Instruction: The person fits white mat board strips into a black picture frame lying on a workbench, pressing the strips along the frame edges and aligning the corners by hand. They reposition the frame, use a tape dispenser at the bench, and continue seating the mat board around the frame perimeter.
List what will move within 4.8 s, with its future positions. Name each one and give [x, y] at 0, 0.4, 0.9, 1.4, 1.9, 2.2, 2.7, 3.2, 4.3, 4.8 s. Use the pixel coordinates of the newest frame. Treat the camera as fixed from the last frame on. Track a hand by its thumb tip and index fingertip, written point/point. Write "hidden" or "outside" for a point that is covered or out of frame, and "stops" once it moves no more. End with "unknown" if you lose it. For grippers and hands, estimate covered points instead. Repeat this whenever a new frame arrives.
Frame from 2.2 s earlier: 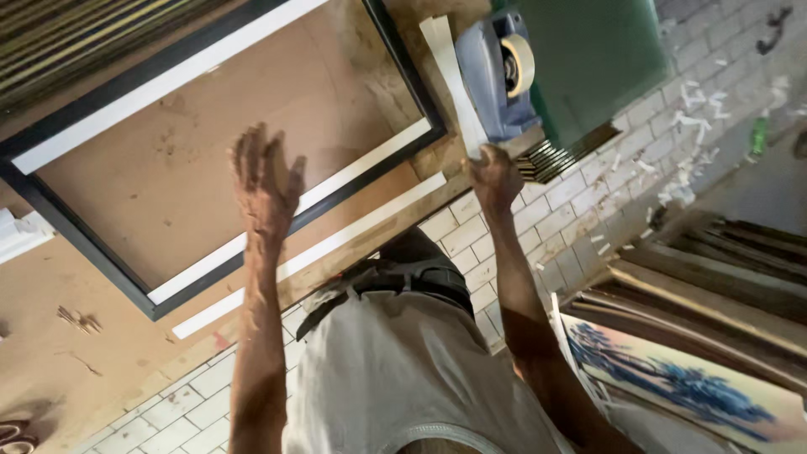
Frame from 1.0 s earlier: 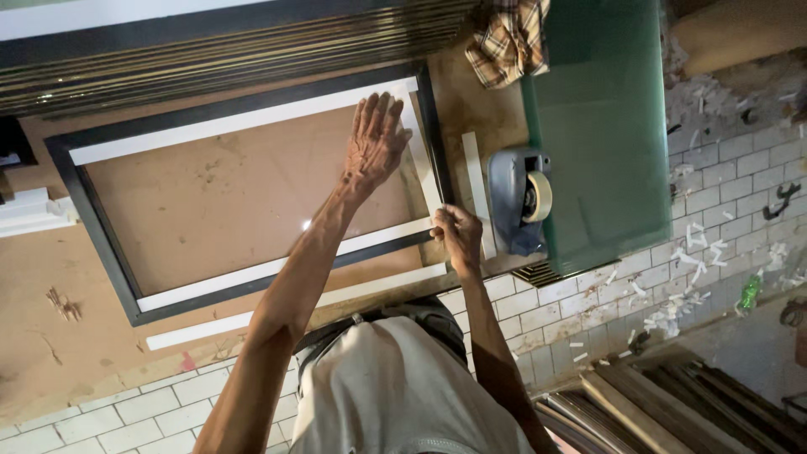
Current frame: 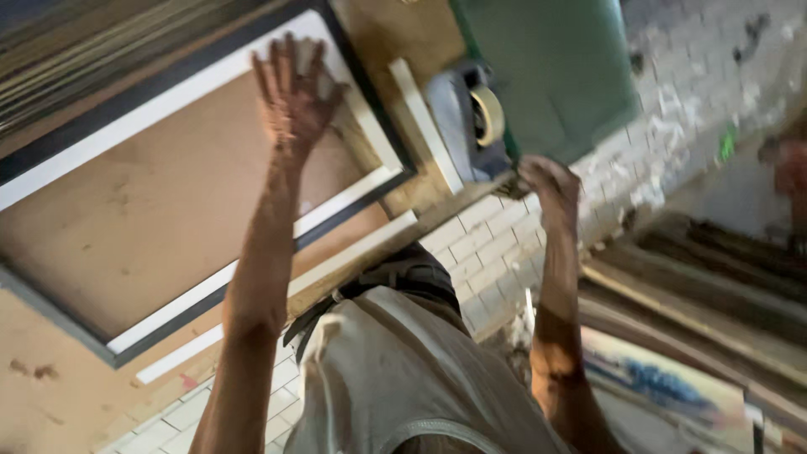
short white mat strip: [363, 116] [358, 107] [358, 108] [359, 110] [350, 113] [361, 114] [398, 58] [396, 62] [352, 104] [352, 97]
left hand: [347, 86]/[319, 38] [341, 85]/[314, 33] [343, 92]/[314, 37] [339, 101]/[312, 38] [343, 97]/[306, 41] [344, 102]/[321, 48] [394, 87]/[406, 57] outside [376, 155]/[382, 140] [387, 151]/[387, 120]
right hand: [530, 169]/[529, 160] [497, 157]/[493, 151] [505, 176]/[507, 170] [491, 179]/[492, 172] [466, 218]/[467, 207] [426, 218]/[426, 204] [444, 157]/[459, 129] [443, 184]/[457, 156] [428, 192]/[428, 177] [414, 194]/[412, 175]

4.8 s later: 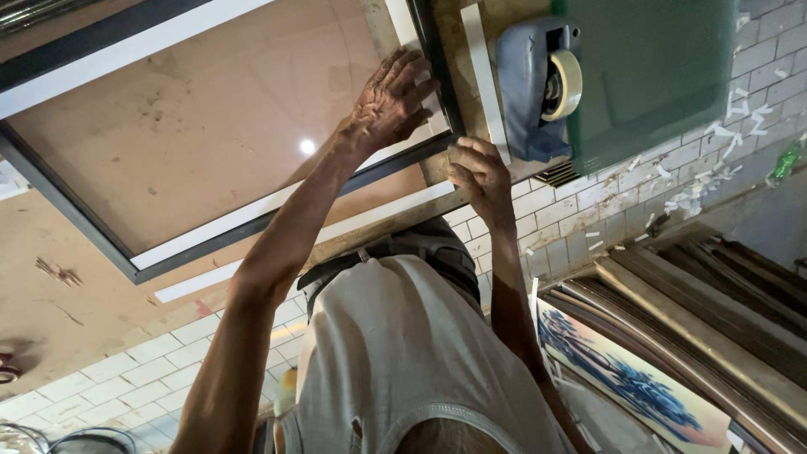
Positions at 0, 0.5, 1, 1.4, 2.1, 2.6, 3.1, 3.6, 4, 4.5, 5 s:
short white mat strip: [410, 45] [414, 44] [421, 48] [417, 52] [422, 50] [419, 43] [427, 38] [433, 43] [421, 44] [415, 33] [411, 21]
left hand: [434, 114]/[443, 79] [441, 126]/[445, 93] [424, 130]/[450, 94] [393, 140]/[424, 82] [376, 129]/[415, 61] [398, 123]/[424, 96] [438, 120]/[459, 105] [454, 124]/[448, 102] [449, 129]/[445, 87] [447, 127]/[434, 76] [454, 142]/[436, 71]
right hand: [455, 165]/[457, 145] [453, 163]/[457, 137] [449, 151]/[480, 109] [448, 140]/[465, 111] [452, 136]/[467, 107] [450, 127]/[471, 105] [453, 130]/[494, 118] [469, 137]/[493, 122] [491, 190]/[504, 179] [556, 193]/[562, 186] [558, 127]/[558, 111]

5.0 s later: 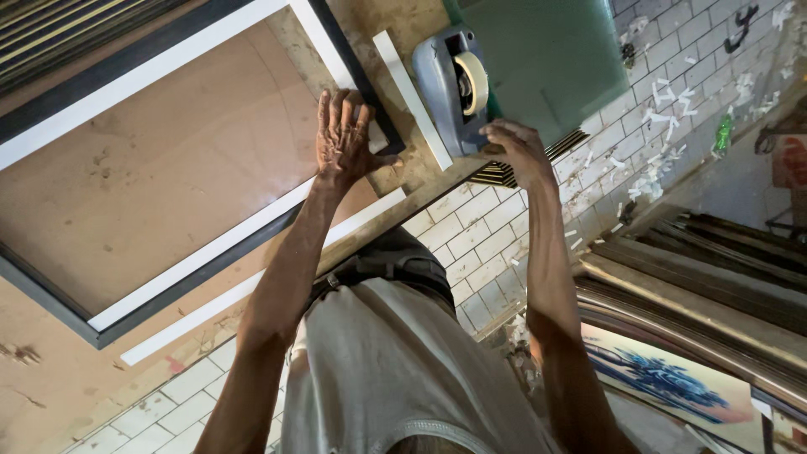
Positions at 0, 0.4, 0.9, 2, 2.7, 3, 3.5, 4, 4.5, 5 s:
left hand: [400, 163]/[368, 104] [402, 167]/[370, 106] [402, 169]/[371, 111] [362, 134]/[359, 121] [276, 19]/outside [295, 30]/outside [280, 13]/[289, 3] [274, 8]/outside [276, 10]/outside [272, 7]/outside
right hand: [489, 132]/[488, 120] [482, 134]/[481, 132] [490, 154]/[490, 149] [389, 144]/[375, 123] [332, 81]/[312, 39] [339, 79]/[313, 38] [343, 80]/[316, 39] [341, 80]/[314, 39] [341, 82]/[313, 39] [343, 65]/[294, 7]

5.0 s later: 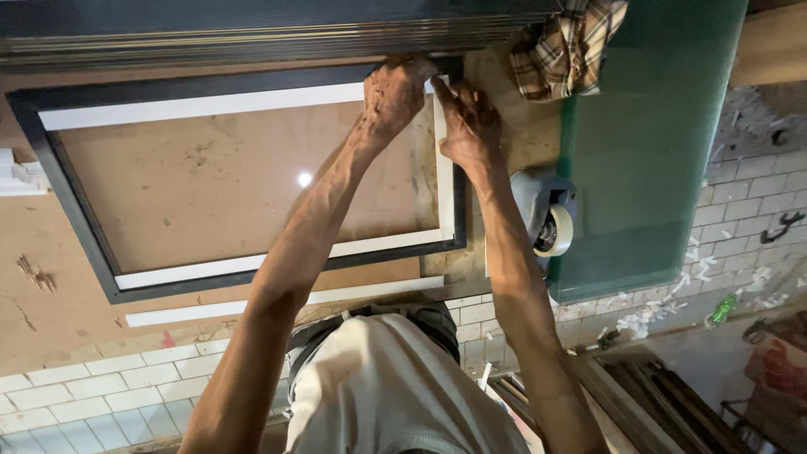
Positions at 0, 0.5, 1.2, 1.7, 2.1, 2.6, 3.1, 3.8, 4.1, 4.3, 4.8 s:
left hand: [419, 73]/[438, 60] [424, 104]/[436, 78] [438, 106]/[440, 64] [442, 99]/[444, 57] [451, 101]/[432, 35] [445, 193]/[450, 141] [454, 251]/[464, 211] [346, 271]/[352, 259] [350, 261]/[355, 249] [379, 269]/[387, 260] [400, 246]/[411, 235]
right hand: [450, 138]/[436, 78] [455, 127]/[441, 73] [466, 99]/[455, 67] [454, 110]/[457, 70] [447, 178]/[458, 141] [454, 270]/[464, 250] [554, 280]/[572, 266] [568, 246]/[565, 237] [543, 264]/[545, 255] [534, 257]/[534, 254] [512, 280]/[525, 269]

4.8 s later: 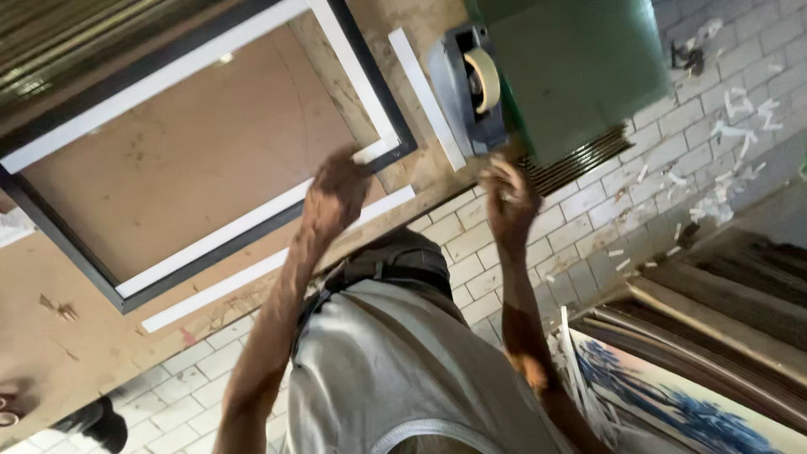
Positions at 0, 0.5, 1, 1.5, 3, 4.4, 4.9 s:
short white mat strip: [427, 100] [427, 100] [427, 100] [424, 87] [432, 96] [411, 96] [379, 103]
short white mat strip: hidden hidden hidden hidden hidden [416, 96] [437, 77]
left hand: [363, 186]/[367, 170] [390, 159]/[390, 127] [351, 172]/[344, 157] [376, 193]/[375, 178] [385, 193]/[387, 180] [425, 156]/[432, 142] [398, 140]/[401, 145]
right hand: [486, 174]/[495, 158] [437, 158]/[460, 111] [416, 166]/[414, 114] [442, 167]/[442, 114] [454, 157]/[463, 111] [429, 194]/[469, 135] [435, 174]/[481, 123]

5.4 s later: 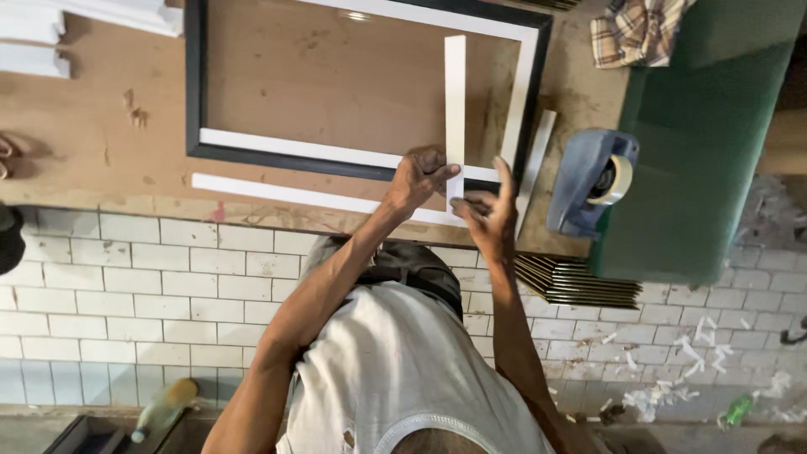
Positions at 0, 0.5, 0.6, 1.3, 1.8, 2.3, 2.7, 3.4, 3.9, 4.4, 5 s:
short white mat strip: [455, 122] [329, 146] [300, 134] [264, 80] [269, 88] [266, 85] [262, 83] [264, 84] stops
left hand: [456, 167]/[447, 174] [299, 88]/[280, 81] [285, 85]/[257, 78] [271, 24]/[265, 17] [270, 40]/[263, 23] [274, 39]/[271, 19] [270, 34]/[263, 17] [269, 30]/[261, 17] [273, 39]/[269, 18] [276, 34]/[271, 15] [273, 39]/[267, 20]
right hand: [458, 203]/[505, 162] [357, 206]/[393, 157] [333, 195]/[364, 147] [326, 149]/[346, 114] [328, 92]/[333, 80] [292, 71]/[307, 23] [308, 46]/[307, 41] [302, 10]/[298, 1] [308, 5]/outside [302, 9]/outside outside

